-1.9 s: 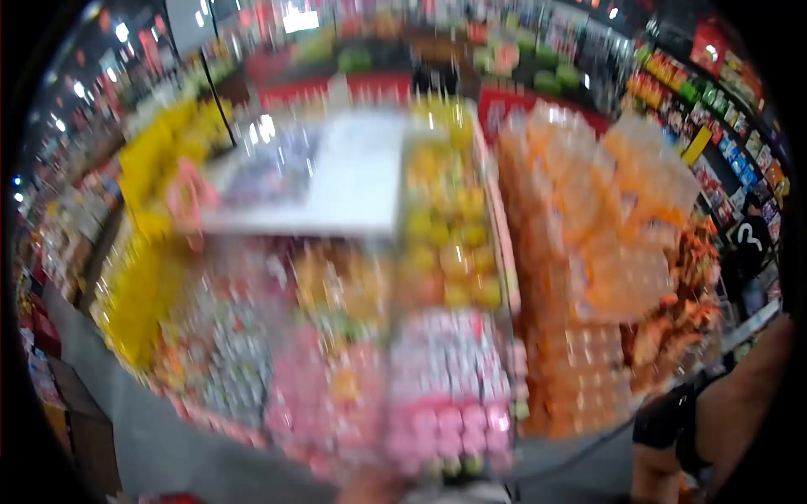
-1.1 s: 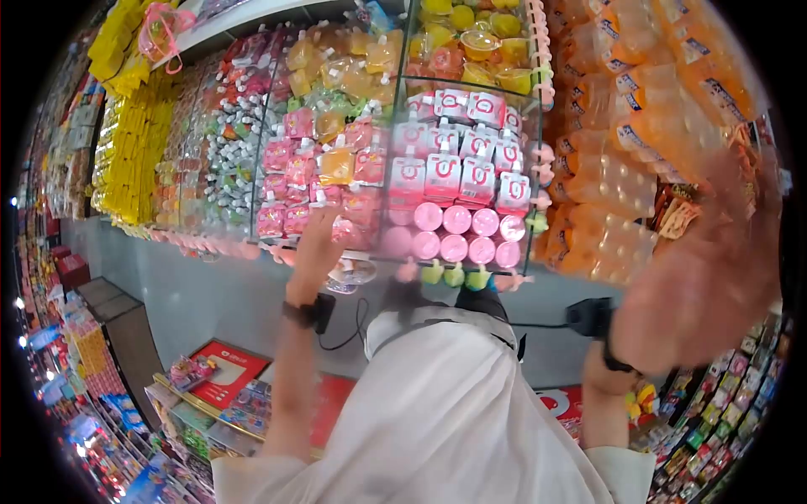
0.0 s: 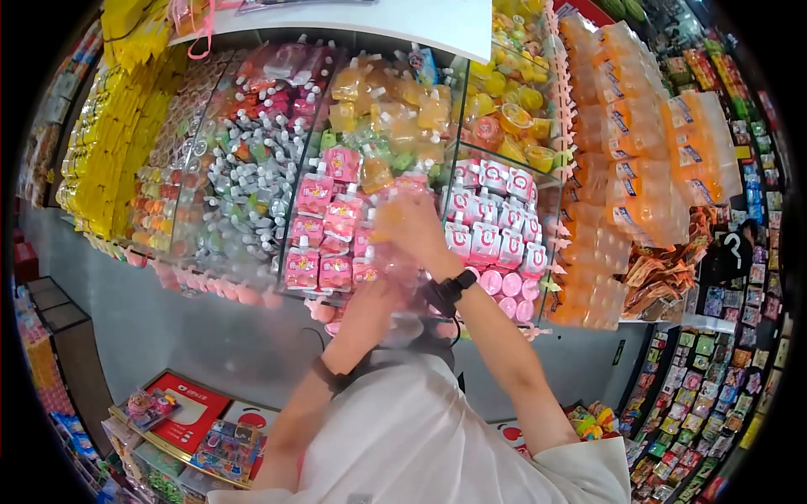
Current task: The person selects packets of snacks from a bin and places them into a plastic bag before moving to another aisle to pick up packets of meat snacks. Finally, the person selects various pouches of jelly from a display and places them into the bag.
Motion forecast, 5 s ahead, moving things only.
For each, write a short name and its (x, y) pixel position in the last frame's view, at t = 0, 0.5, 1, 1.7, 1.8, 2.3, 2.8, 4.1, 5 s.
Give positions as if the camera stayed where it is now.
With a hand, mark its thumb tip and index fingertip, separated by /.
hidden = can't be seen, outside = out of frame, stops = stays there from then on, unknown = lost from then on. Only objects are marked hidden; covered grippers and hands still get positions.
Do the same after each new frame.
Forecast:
orange jelly pouch: (383, 222) (389, 223) (418, 232) (501, 266) stops
pink jelly pouch: (420, 227) (420, 227) (420, 227) (420, 227) (420, 227) (418, 190) (482, 242) (493, 231) (522, 258)
pink jelly pouch: hidden hidden hidden hidden hidden hidden hidden (408, 236) (414, 263)
left hand: (391, 307)/(396, 300) (379, 288)/(379, 279) (461, 296)/(461, 287) (431, 242)/(434, 211) (410, 227)/(404, 194) (410, 235)/(403, 199) (423, 233)/(420, 199) (415, 250)/(397, 224) (407, 261)/(400, 245)
right hand: (384, 224)/(394, 200) (382, 237)/(391, 211) (431, 245)/(431, 233) (494, 219)/(499, 206) (451, 202)/(449, 188) (413, 190)/(415, 172) (493, 245)/(490, 234) (497, 243)/(517, 212) (543, 261)/(550, 247)

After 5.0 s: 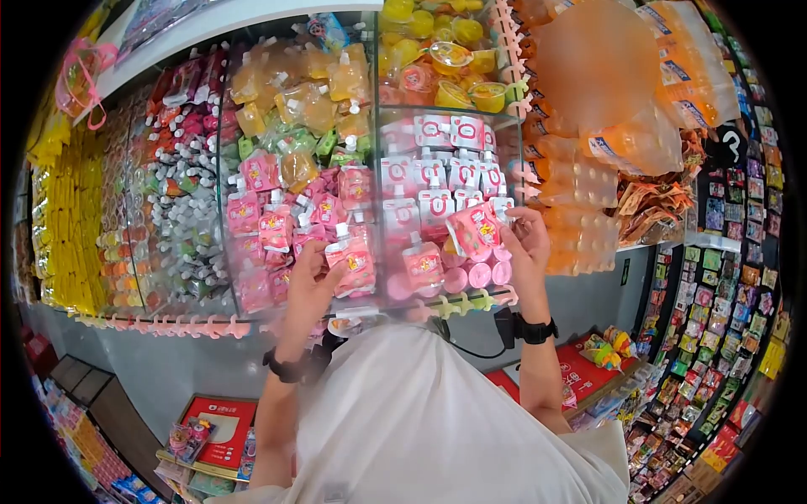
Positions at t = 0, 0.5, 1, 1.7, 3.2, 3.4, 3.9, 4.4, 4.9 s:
pink jelly pouch: (424, 266) (424, 266) (424, 266) hidden (417, 271) (357, 220) (308, 136) (318, 272) (300, 174)
pink jelly pouch: (475, 231) (484, 263) (466, 277) (446, 275) (460, 271) (405, 222) (348, 146) (355, 271) (336, 166)
pink jelly pouch: (352, 265) (371, 266) (429, 264) hidden (401, 273) (338, 218) (293, 129) (305, 264) (285, 167)
left hand: (342, 265)/(332, 248) (362, 261)/(352, 250) (420, 275)/(415, 257) (436, 287)/(435, 251) (393, 269)/(382, 255) (329, 224)/(324, 209) (280, 140)/(270, 137) (286, 272)/(283, 244) (273, 171)/(271, 158)
right hand: (502, 229)/(508, 212) (502, 251)/(493, 241) (484, 265)/(472, 256) (469, 278)/(477, 247) (464, 248)/(465, 228) (417, 195)/(416, 174) (363, 125)/(362, 118) (345, 259)/(341, 245) (335, 140)/(340, 139)

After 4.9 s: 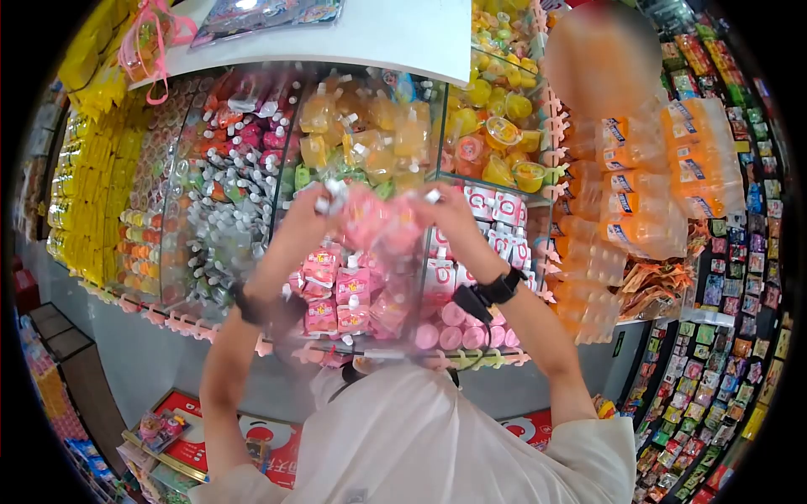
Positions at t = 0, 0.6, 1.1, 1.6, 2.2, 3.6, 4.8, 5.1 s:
pink jelly pouch: (366, 222) (367, 301) (371, 307) (373, 327) (378, 346) (315, 341) (245, 271) (245, 271)
pink jelly pouch: (402, 223) (401, 317) (397, 324) (401, 336) (397, 350) (357, 342) (347, 288) (352, 286)
pink jelly pouch: (358, 214) (361, 294) (365, 302) (367, 324) (372, 346) (304, 342) (216, 260) (220, 254)
left hand: (347, 215)/(345, 202) (346, 297)/(343, 267) (363, 304)/(353, 277) (357, 327)/(350, 302) (365, 355)/(358, 338) (282, 354)/(279, 341) (203, 257)/(202, 239) (207, 246)/(209, 225)
right hand: (407, 200)/(409, 199) (401, 296)/(400, 288) (395, 308)/(394, 293) (400, 328)/(400, 312) (407, 346)/(407, 334) (371, 343)/(378, 330) (348, 308)/(368, 276) (346, 317)/(378, 269)

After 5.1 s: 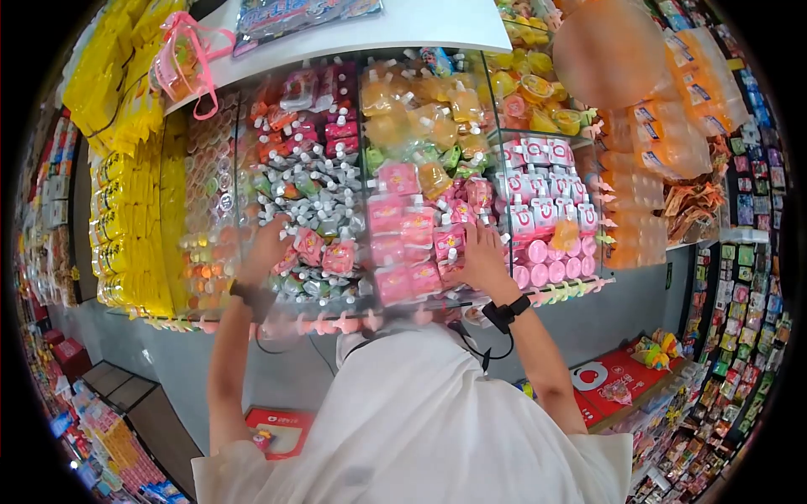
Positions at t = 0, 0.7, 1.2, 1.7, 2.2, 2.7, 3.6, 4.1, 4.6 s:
bunch of pink jelly pouches: (419, 232) (442, 238) (446, 237) (436, 224) (300, 224) (318, 226) (330, 218) stops
left hand: (293, 241)/(290, 221) (422, 260)/(437, 206) (424, 260)/(440, 219) (410, 251)/(407, 200) (294, 240)/(282, 210) (312, 246)/(304, 206) (391, 285)/(407, 240) (393, 276)/(409, 243) (397, 265)/(403, 257)
right hand: (448, 274)/(469, 223) (448, 267)/(455, 215) (451, 263)/(462, 217) (432, 246)/(463, 196) (307, 243)/(316, 192) (328, 249)/(327, 197) (413, 297)/(407, 246) (438, 274)/(436, 246) (499, 248)/(503, 227)

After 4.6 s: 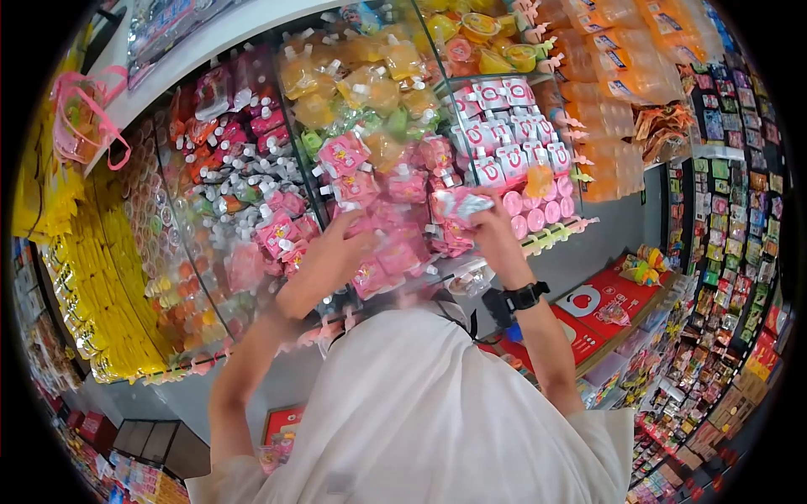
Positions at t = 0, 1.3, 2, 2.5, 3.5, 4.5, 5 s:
pink jelly pouch: (398, 256) (398, 256) (392, 259) (291, 270) (247, 214) stops
left hand: (365, 261)/(368, 251) (376, 290)/(383, 251) (372, 275)/(380, 237) (313, 278)/(293, 238) (333, 259)/(322, 224) (368, 231)/(368, 173) (367, 225)/(365, 160)
right hand: (472, 217)/(472, 191) (405, 258)/(385, 226) (404, 258)/(391, 229) (428, 250)/(423, 214) (396, 221)/(407, 176) (417, 201)/(415, 141) (412, 201)/(413, 144)

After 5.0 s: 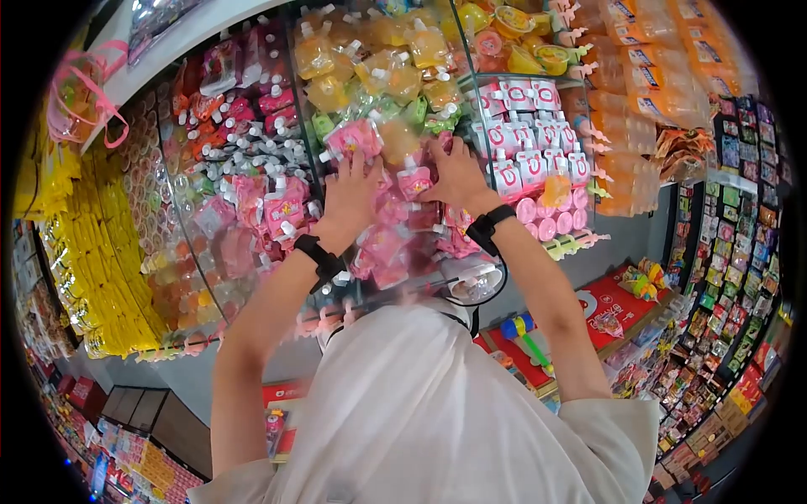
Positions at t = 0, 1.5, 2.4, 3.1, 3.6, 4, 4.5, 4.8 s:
handful of pink jelly pouches: (362, 174) (371, 176) (375, 190) (258, 251) (242, 238) (237, 230) (260, 207) (260, 207)
handful of pink jelly pouches: (425, 178) (419, 175) (443, 172) (369, 179) (272, 199) (266, 176) (276, 151) (276, 151)
left hand: (374, 218)/(379, 151) (373, 212)/(391, 174) (376, 223)/(378, 187) (254, 297)/(228, 242) (249, 260)/(224, 225) (255, 253)/(210, 206) (368, 267)/(357, 210) (424, 227)/(439, 173)
right hand: (424, 198)/(431, 138) (416, 196)/(423, 139) (441, 194)/(458, 160) (348, 228)/(353, 181) (271, 231)/(261, 176) (260, 214)/(261, 151) (443, 236)/(449, 174) (447, 227)/(435, 172)

